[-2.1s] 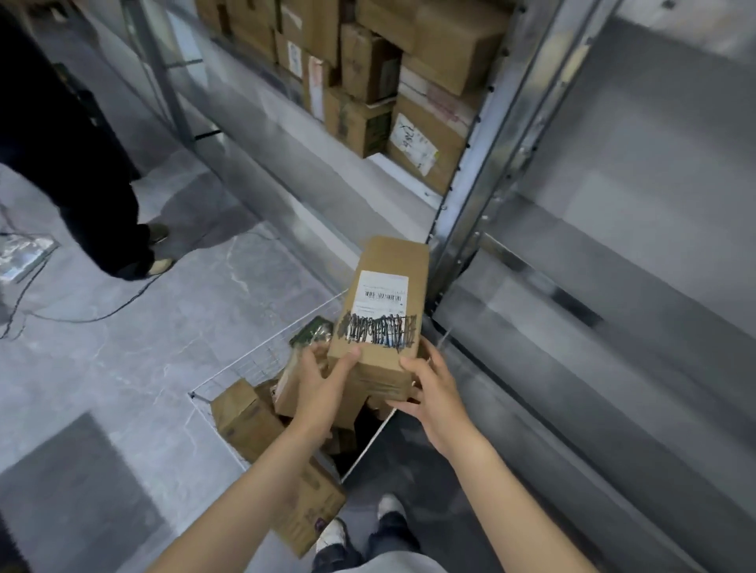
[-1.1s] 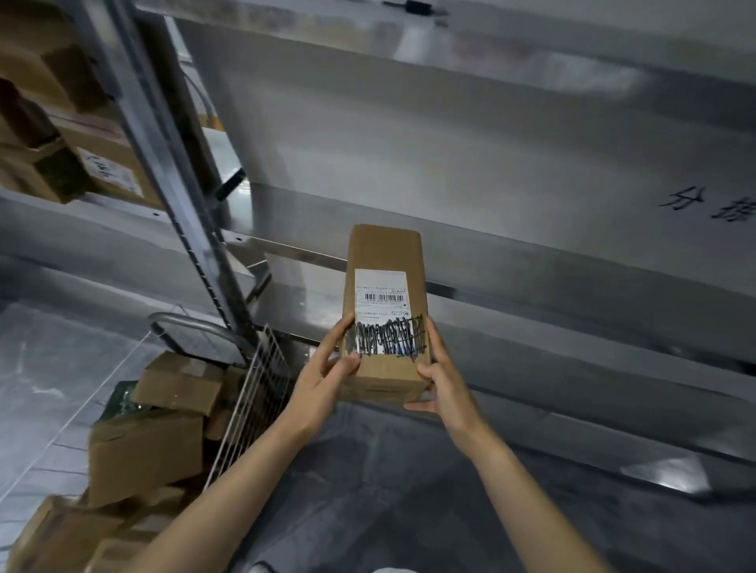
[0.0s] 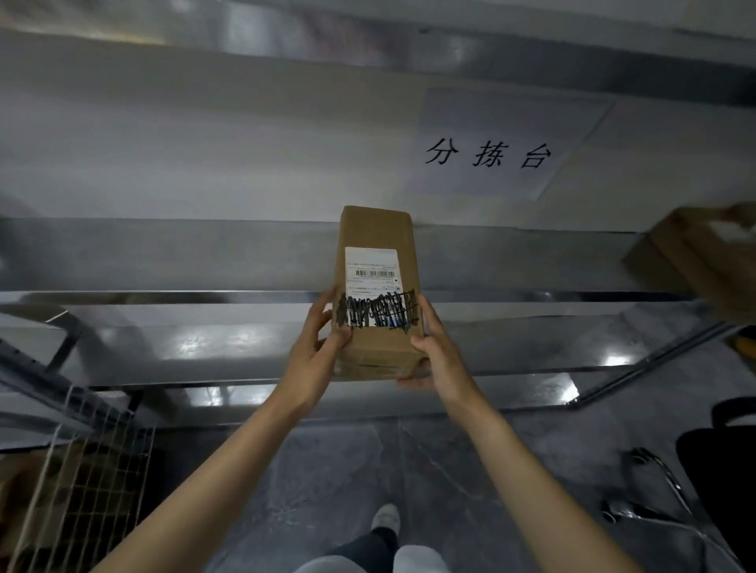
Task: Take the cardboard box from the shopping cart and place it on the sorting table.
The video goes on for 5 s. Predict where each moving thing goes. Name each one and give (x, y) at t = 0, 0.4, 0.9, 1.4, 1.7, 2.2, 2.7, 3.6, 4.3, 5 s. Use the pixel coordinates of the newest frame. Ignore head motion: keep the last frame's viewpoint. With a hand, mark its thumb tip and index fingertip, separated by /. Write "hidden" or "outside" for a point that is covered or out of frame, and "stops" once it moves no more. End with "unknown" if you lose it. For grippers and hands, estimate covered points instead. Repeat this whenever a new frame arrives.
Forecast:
long cardboard box with black-scribbled label: (377, 292) (445, 243) (487, 247) (569, 263) (643, 276) (743, 292) (745, 265) (704, 254) (729, 257) (719, 257)
left hand: (351, 323)/(340, 281) (427, 268)/(412, 239) (468, 274)/(455, 246) (542, 293)/(538, 260) (617, 307)/(608, 273) (736, 318)/(705, 285) (733, 290)/(711, 260) (694, 281)/(676, 255) (745, 308)/(691, 264) (706, 309)/(690, 266)
right hand: (412, 335)/(418, 288) (475, 279)/(474, 240) (513, 292)/(513, 253) (604, 309)/(595, 271) (683, 322)/(671, 282) outside outside (722, 301)/(726, 264) outside/(749, 261) (748, 301)/(729, 292)

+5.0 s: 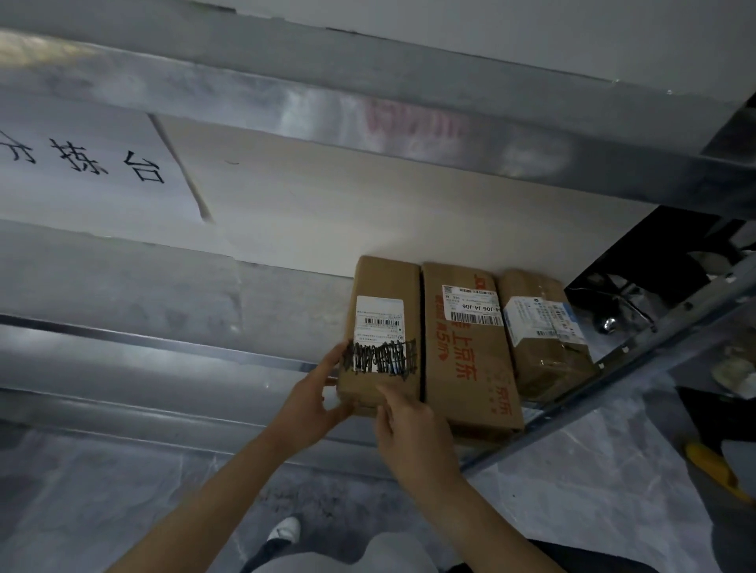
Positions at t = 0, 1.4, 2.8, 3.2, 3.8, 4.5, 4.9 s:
left hand: (356, 404)/(344, 339) outside unknown
right hand: (376, 406)/(369, 386) outside outside outside outside outside outside

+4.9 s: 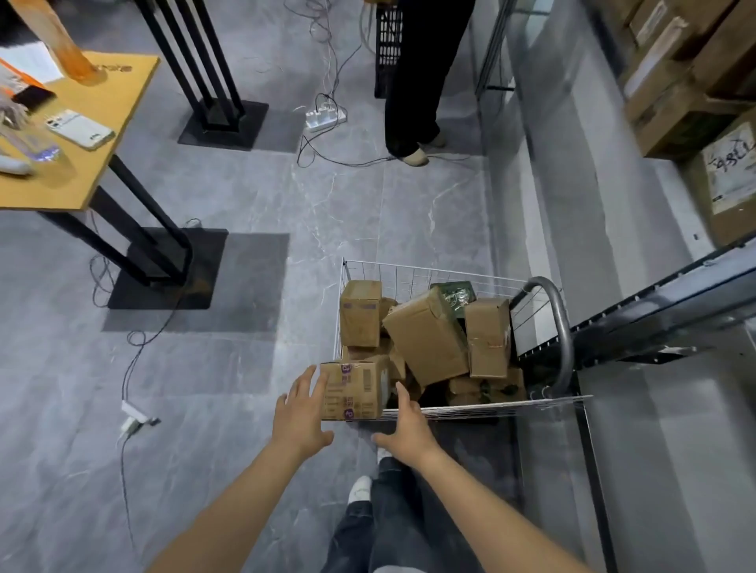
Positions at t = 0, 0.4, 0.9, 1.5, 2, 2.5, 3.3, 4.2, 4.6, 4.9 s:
tall cardboard box with handwritten number on label: (353, 389) (356, 383) (366, 378) (376, 301) (438, 213) (451, 246) outside hidden hidden hidden
left hand: (336, 429)/(323, 361) (344, 367)/(319, 347) (366, 363)/(343, 370) (349, 313)/(342, 345) (423, 238)/(404, 222) (411, 254)/(418, 237) outside/(603, 476) unknown
right hand: (372, 438)/(399, 381) (375, 398)/(397, 395) (384, 383)/(380, 380) (396, 319)/(394, 306) (443, 263)/(470, 227) (454, 283)/(485, 262) outside unknown

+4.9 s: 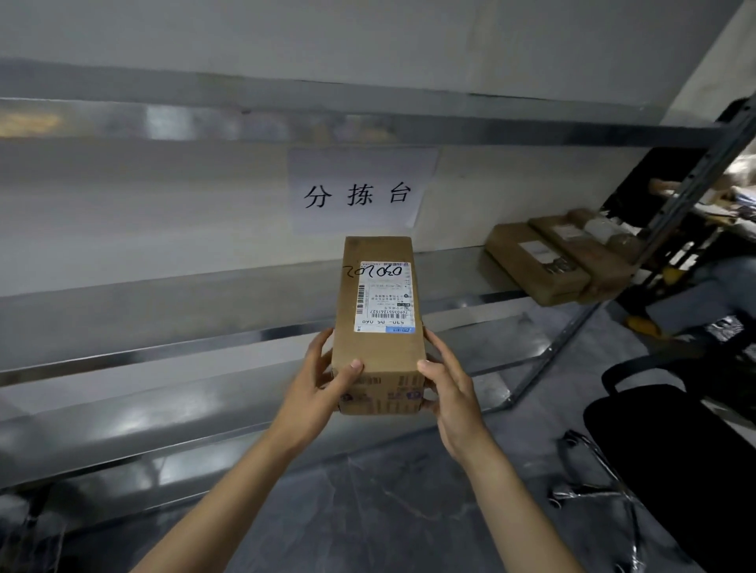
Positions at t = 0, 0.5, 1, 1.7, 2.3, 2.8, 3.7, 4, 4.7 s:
tall cardboard box with handwritten number on label: (379, 323) (419, 288) (475, 279) (585, 284) (562, 274) (538, 246) (538, 238) (544, 239) (558, 253)
left hand: (362, 355)/(340, 321) (390, 314)/(388, 290) (442, 303)/(436, 284) (568, 304)/(533, 289) (561, 295)/(516, 282) (548, 277)/(496, 268) (548, 270)/(510, 255) (543, 274)/(511, 254) (520, 362)/(483, 345)
right hand: (417, 362)/(414, 326) (452, 321)/(447, 295) (499, 313)/(494, 286) (590, 317)/(595, 288) (566, 298)/(567, 278) (539, 279)/(535, 258) (549, 273)/(538, 264) (556, 275)/(542, 266) (553, 314)/(540, 314)

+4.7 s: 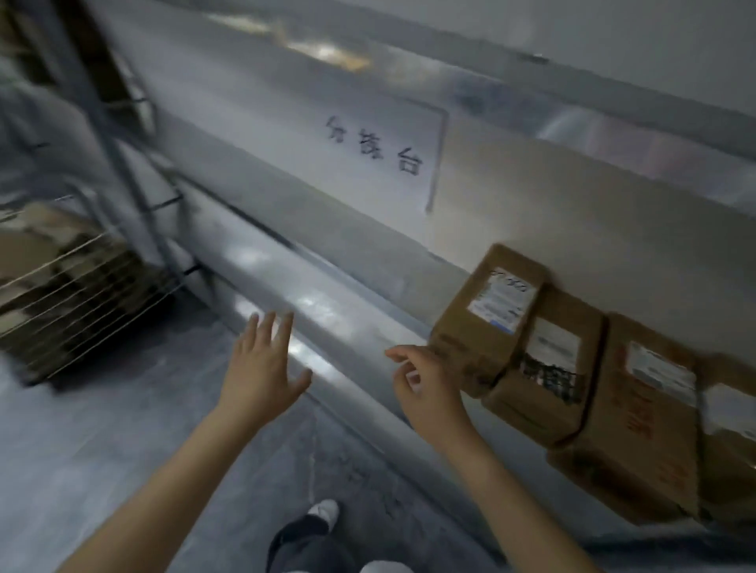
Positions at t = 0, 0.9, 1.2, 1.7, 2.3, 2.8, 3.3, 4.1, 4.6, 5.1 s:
left hand: (312, 367)/(285, 308) outside outside outside outside outside outside outside outside outside
right hand: (396, 367)/(382, 351) (48, 345)/(36, 301) outside outside outside outside outside (7, 197)/(35, 185) (18, 207)/(49, 192) (33, 211)/(60, 201)

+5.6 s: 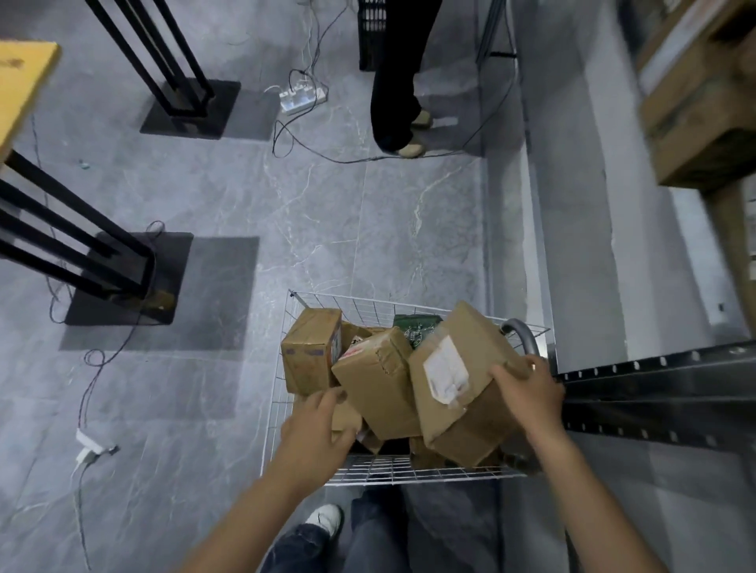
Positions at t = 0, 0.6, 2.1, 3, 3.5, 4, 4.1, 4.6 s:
wide taped cardboard box with white label: (468, 384) (432, 383) hidden hidden hidden hidden hidden hidden
left hand: (356, 419)/(344, 383) (342, 452)/(329, 369) unknown
right hand: (488, 365)/(514, 355) (502, 497)/(506, 479) unknown

